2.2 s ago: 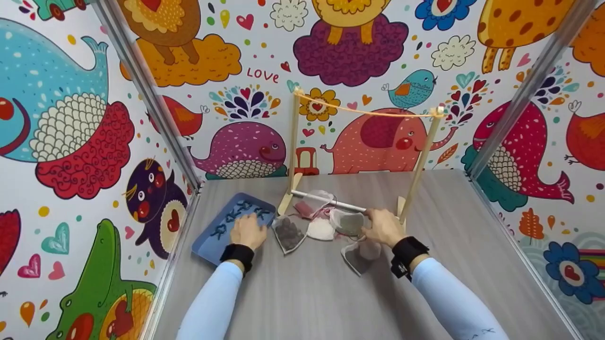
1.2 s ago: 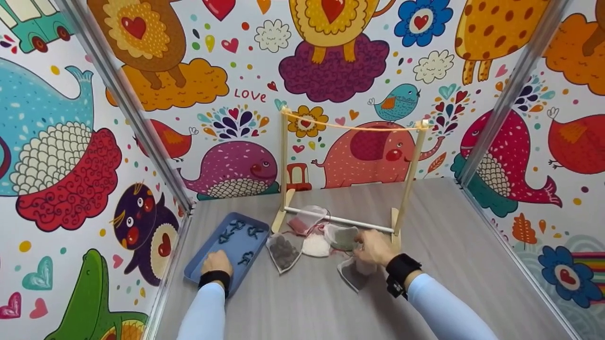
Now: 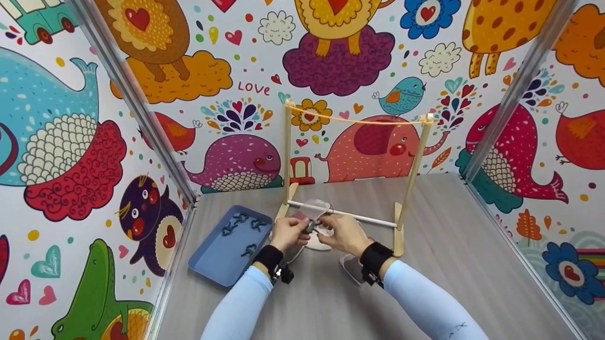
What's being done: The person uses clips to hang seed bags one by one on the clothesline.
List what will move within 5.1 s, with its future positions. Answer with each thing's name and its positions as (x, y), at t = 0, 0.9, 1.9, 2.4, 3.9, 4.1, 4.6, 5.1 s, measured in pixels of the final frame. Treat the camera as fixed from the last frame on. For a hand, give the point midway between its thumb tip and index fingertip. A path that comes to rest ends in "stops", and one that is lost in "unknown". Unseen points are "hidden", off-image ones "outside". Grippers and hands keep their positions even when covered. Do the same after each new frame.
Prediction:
mesh bag of dark brown seeds: (292, 253) (298, 261) (295, 156) (297, 135) (299, 147) stops
dark green clip: (311, 226) (328, 235) (327, 165) (311, 110) (299, 123) stops
left hand: (306, 225) (288, 252) (293, 142) (289, 116) (250, 194) (241, 220) (239, 246) (238, 247)
right hand: (319, 235) (341, 243) (339, 172) (327, 115) (345, 177) (350, 192) (355, 225) (355, 232)

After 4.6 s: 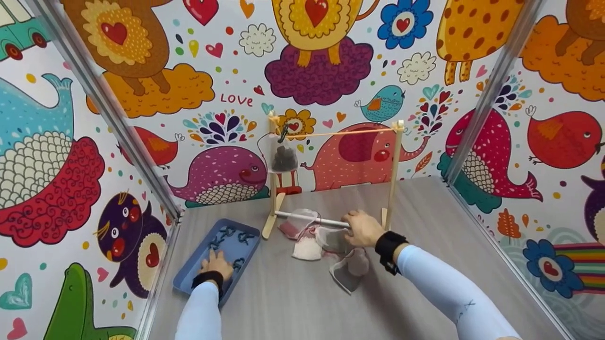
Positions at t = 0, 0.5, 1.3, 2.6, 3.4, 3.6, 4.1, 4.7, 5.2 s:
mesh bag of white seeds: (307, 248) (307, 248) (307, 248) (307, 248) (304, 275) (309, 253) (296, 167) stops
dark green clip: (216, 243) hidden hidden (334, 232) (335, 235) (336, 236) (324, 189) (306, 138) (303, 142)
right hand: (344, 233) (344, 239) (337, 244) (345, 241) (346, 244) (348, 243) (338, 195) (318, 136) (312, 151)

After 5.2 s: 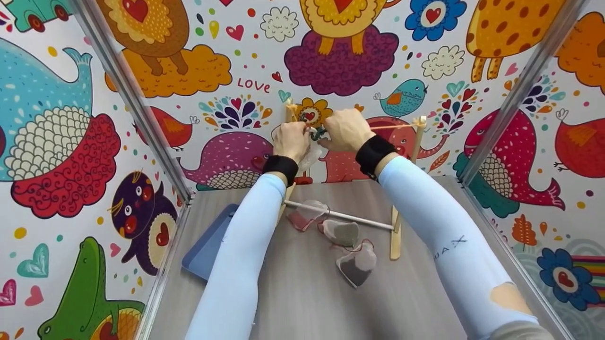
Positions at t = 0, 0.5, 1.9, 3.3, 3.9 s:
dark green clip: (245, 250) (245, 250) hidden (322, 223) (331, 228)
left hand: (309, 135) (284, 155) (246, 250) (321, 224) (307, 243)
right hand: (327, 143) (342, 172) (355, 222) (329, 233) (347, 238)

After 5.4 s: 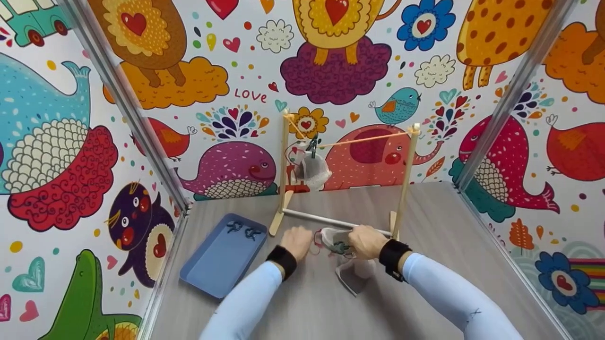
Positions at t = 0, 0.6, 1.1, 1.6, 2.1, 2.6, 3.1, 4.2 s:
dark green clip: (338, 248) (334, 237) (325, 189) (334, 148) (332, 152) stops
left hand: (306, 239) (330, 155) (327, 151) (327, 151) (323, 150) (266, 161) (257, 242) (241, 258)
right hand: (355, 253) (347, 242) (341, 195) (350, 152) (342, 160) (350, 191) (356, 229) (358, 242)

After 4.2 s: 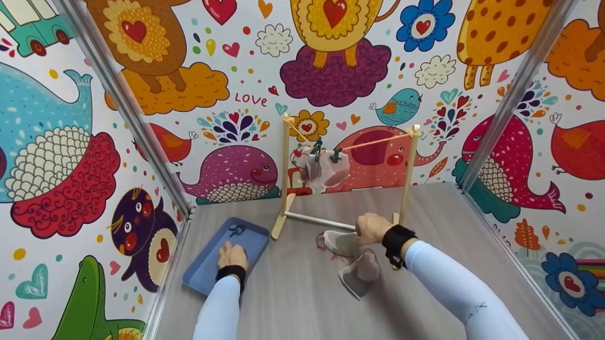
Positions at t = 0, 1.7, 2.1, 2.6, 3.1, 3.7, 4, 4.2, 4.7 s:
mesh bag of black seeds: (359, 275) (363, 271) (340, 279) (344, 281) (346, 229) (350, 165) (349, 169) stops
dark green clip: hidden (338, 235) (343, 239) (346, 239) (356, 239) (354, 231) (351, 209) (353, 194) (361, 153)
left hand: (243, 262) (355, 296) (335, 290) (342, 283) (344, 222) (351, 155) (350, 156) stops
right hand: (361, 245) (351, 240) (355, 244) (358, 243) (362, 240) (365, 231) (365, 214) (367, 199) (377, 157)

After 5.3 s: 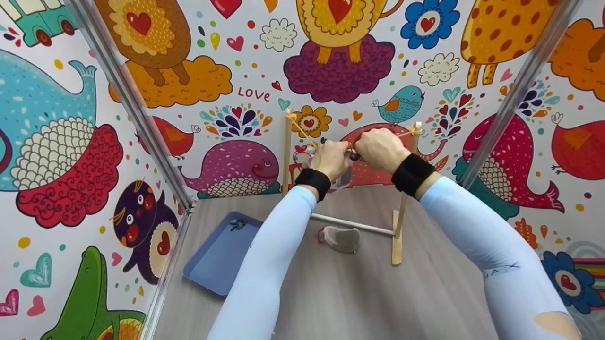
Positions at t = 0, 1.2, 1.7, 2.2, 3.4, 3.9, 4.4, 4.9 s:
dark green clip: (237, 225) (237, 225) (237, 225) (238, 224) hidden (291, 218) (337, 227) (344, 235)
left hand: (348, 158) (260, 182) (244, 232) (248, 243) (246, 251) (291, 225) (329, 230) (324, 230)
right hand: (366, 158) (369, 178) (365, 227) (368, 243) (360, 257) (343, 250) (340, 235) (356, 245)

